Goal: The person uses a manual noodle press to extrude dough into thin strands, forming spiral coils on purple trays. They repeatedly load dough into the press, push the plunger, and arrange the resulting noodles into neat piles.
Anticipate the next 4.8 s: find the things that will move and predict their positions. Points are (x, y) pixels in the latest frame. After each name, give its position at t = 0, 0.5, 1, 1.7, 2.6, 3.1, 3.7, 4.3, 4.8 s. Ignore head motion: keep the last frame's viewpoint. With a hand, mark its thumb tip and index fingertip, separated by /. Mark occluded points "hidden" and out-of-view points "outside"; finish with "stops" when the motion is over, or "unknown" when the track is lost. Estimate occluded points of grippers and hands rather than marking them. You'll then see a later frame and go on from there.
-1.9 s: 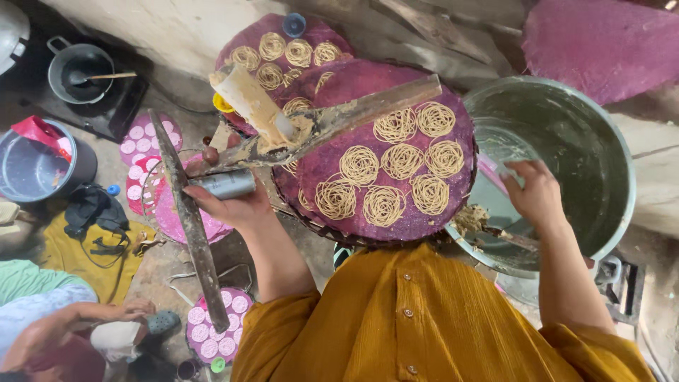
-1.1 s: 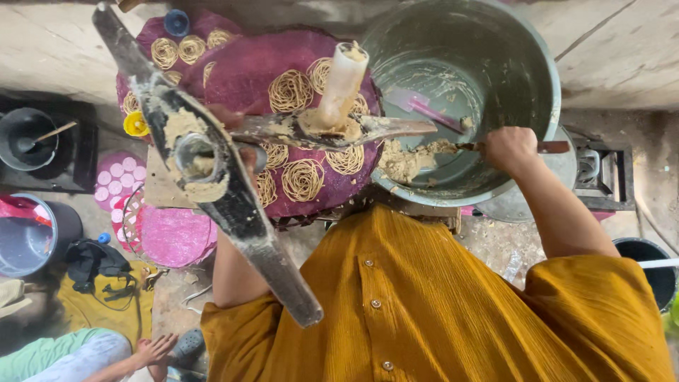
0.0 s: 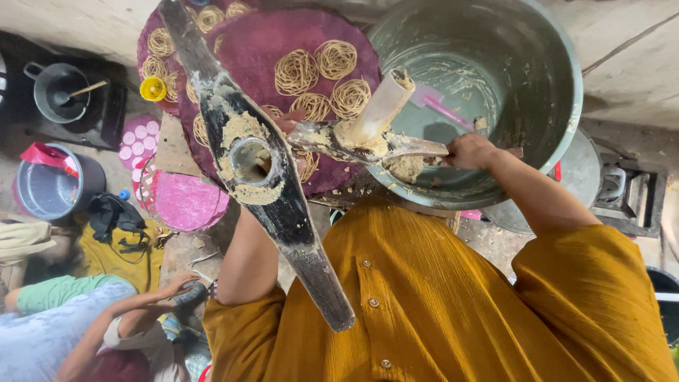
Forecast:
noodle press barrel with dark wooden handles: (253, 162) (270, 135) (390, 109) (399, 85) (388, 81) (412, 93) (399, 61) (394, 47) (386, 48)
wooden-handled press plunger: (366, 133) (353, 141) (425, 137) (436, 118) (427, 123) (446, 129) (442, 112) (441, 104) (433, 125)
wooden-handled metal dough spoon: (440, 161) (501, 125) (473, 80) (439, 63) (486, 79) (424, 95) (460, 21) (449, 103) (450, 127)
left hand: (313, 145)/(289, 112) (309, 139)/(285, 104) (388, 124)/(390, 88) (380, 98)/(375, 80) (386, 89)/(380, 60) (402, 102)/(399, 84) (393, 71)/(382, 49) (395, 59)/(383, 42) (388, 58)/(380, 27)
right hand: (437, 165)/(442, 156) (528, 140)/(526, 125) (540, 56)/(535, 14) (543, 30)/outside (560, 79)/(584, 45) (442, 90)/(467, 62) (514, 44)/(535, 11) (470, 108)/(486, 90) (480, 114)/(494, 92)

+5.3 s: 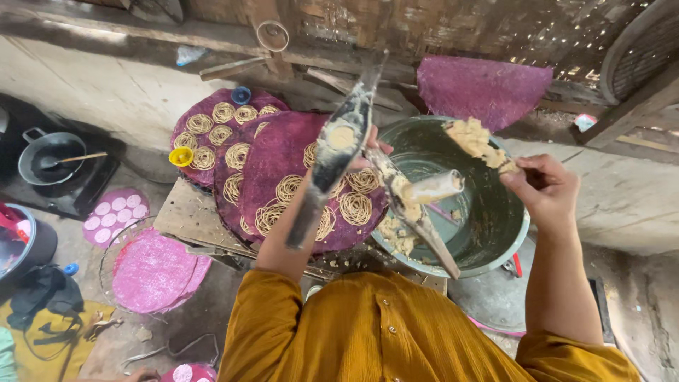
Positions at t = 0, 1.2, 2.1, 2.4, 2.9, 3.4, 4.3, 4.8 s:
noodle press barrel with dark wooden handles: (341, 140) (286, 144) (263, 238) (286, 205) (247, 112) (177, 166) (183, 184) (193, 189)
wooden-handled press plunger: (412, 198) (359, 124) (395, 201) (378, 156) (241, 81) (162, 184) (165, 201) (188, 208)
wooden-handled metal dough spoon: (495, 158) (442, 208) hidden hidden hidden hidden (427, 218) (427, 218)
spiral noodle coil: (312, 156) (312, 156) (312, 156) (312, 156) (312, 156) (312, 156) (317, 166) (326, 174)
left hand: (375, 154)/(380, 140) (284, 119)/(304, 97) (288, 242)/(280, 199) (298, 212)/(295, 181) (271, 132)/(262, 102) (189, 199)/(201, 171) (183, 200)/(194, 174) (201, 202)/(210, 179)
right hand: (500, 179)/(508, 168) (448, 220)/(457, 210) (443, 211)/(371, 193) (379, 188)/(392, 112) (259, 150)/(252, 77) (340, 147)/(336, 136) (320, 178)/(318, 160) (334, 185)/(329, 174)

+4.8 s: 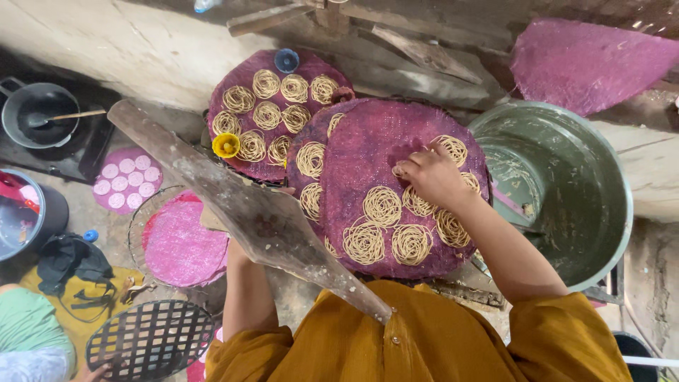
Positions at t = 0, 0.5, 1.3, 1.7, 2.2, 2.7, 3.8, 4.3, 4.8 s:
wooden-handled press plunger: (258, 221) (272, 218) (295, 223) (275, 240) (292, 243) (305, 241) (312, 235) (314, 232) (322, 234)
spiral noodle coil: (405, 170) (500, 151) hidden hidden hidden hidden hidden hidden hidden
spiral noodle coil: (450, 151) (450, 151) (441, 149) (436, 149) (434, 153) (427, 138) (439, 134) (470, 167) hidden
left hand: (273, 214)/(276, 181) (272, 214)/(276, 183) (295, 223)/(298, 189) (286, 237)/(285, 200) (306, 249)/(301, 213) (316, 256)/(308, 218) (322, 252)/(310, 214) (324, 250)/(320, 211) (329, 252)/(316, 210)
right hand: (405, 177)/(399, 163) (511, 150)/(508, 142) (450, 140)/(450, 131) (434, 162)/(431, 138) (437, 156)/(429, 142) (430, 144)/(424, 128) (437, 133)/(433, 126) (469, 166)/(464, 157) (452, 147)/(441, 136)

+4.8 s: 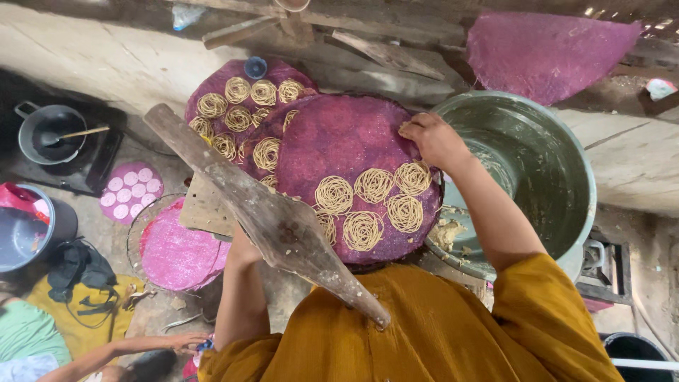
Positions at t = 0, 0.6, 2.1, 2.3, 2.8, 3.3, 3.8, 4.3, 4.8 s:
noodle press barrel with dark wooden handles: hidden (344, 173) (435, 122) (419, 123) (416, 117) (427, 126) (405, 116) (371, 103) hidden
wooden-handled press plunger: (281, 225) (378, 160) (468, 99) (451, 104) (451, 101) (458, 119) (436, 97) (397, 77) (291, 114)
left hand: (287, 242)/(275, 202) (364, 194)/(360, 163) (345, 3)/(374, 15) (327, 1)/(357, 19) outside/(349, 13) (350, 19)/(373, 43) outside (381, 113)/(374, 103) (319, 131)/(309, 105)
right hand: (411, 140)/(399, 130) (470, 224)/(455, 181) (519, 139)/(494, 137) (501, 150)/(485, 144) (500, 151)/(480, 144) (494, 163)/(483, 151) (481, 142)/(456, 139) (468, 112)/(417, 122) (397, 145)/(407, 127)

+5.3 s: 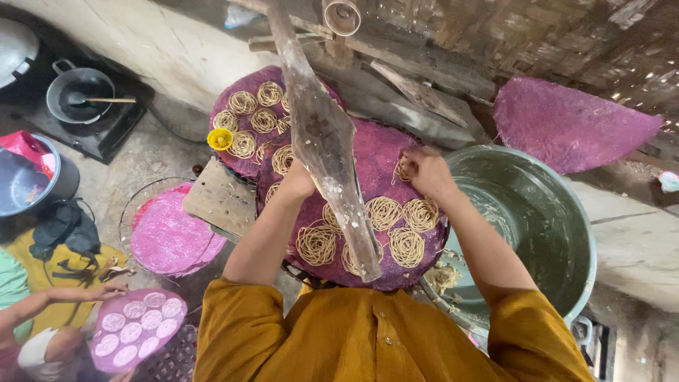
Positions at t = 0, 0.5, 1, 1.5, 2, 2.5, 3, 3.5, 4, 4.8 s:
noodle press barrel with dark wooden handles: hidden hidden (411, 164) (451, 184) (438, 176) (438, 178) (425, 181) (443, 162) (442, 145) (461, 164)
wooden-handled press plunger: (321, 138) (342, 139) (446, 158) (493, 176) (467, 166) (469, 167) (450, 176) (472, 159) (473, 135) (497, 159)
spiral noodle coil: (404, 169) (430, 194) hidden hidden hidden hidden hidden hidden hidden hidden
left hand: (344, 159)/(339, 127) (357, 169)/(351, 129) (415, 173)/(414, 152) (400, 28)/(463, 29) (383, 42)/(421, 38) (398, 58)/(416, 33) (374, 59)/(398, 45) (392, 42)/(431, 37) (404, 148)/(409, 135) (380, 188)/(384, 182)
right hand: (402, 158)/(398, 145) (432, 206)/(429, 192) (495, 259)/(460, 233) (532, 218)/(476, 214) (498, 197)/(474, 213) (509, 211)/(493, 226) (490, 220)/(478, 230) (510, 214)/(492, 217) (506, 187)/(475, 191) (527, 219)/(493, 217)

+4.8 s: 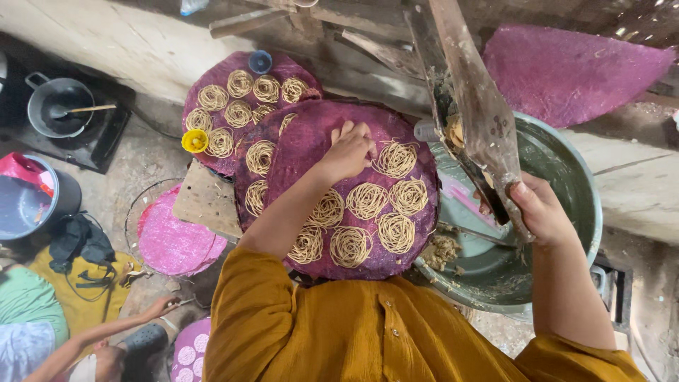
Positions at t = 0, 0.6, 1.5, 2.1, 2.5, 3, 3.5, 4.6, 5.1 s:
noodle press barrel with dark wooden handles: (448, 133) (456, 133) (365, 143) (370, 154) (348, 147) (377, 138) (320, 141) (302, 155) (333, 153)
wooden-handled press plunger: (486, 122) (494, 124) (386, 126) (391, 138) (372, 133) (399, 129) (339, 124) (318, 139) (346, 136)
left hand: (369, 166)/(373, 159) (378, 147)/(386, 148) (242, 28)/outside (243, 40)/(288, 3) (223, 39)/(268, 5) (271, 34)/(321, 6) (184, 31)/(228, 9) (155, 61)/(195, 36) (215, 55)/(254, 31)
right hand: (521, 186)/(488, 185) (527, 189)/(490, 190) (430, 145)/(424, 169) (449, 166)/(447, 183) (428, 168)/(426, 166) (450, 162)/(451, 175) (392, 142)/(392, 153) (379, 162)/(385, 149) (404, 163)/(404, 161)

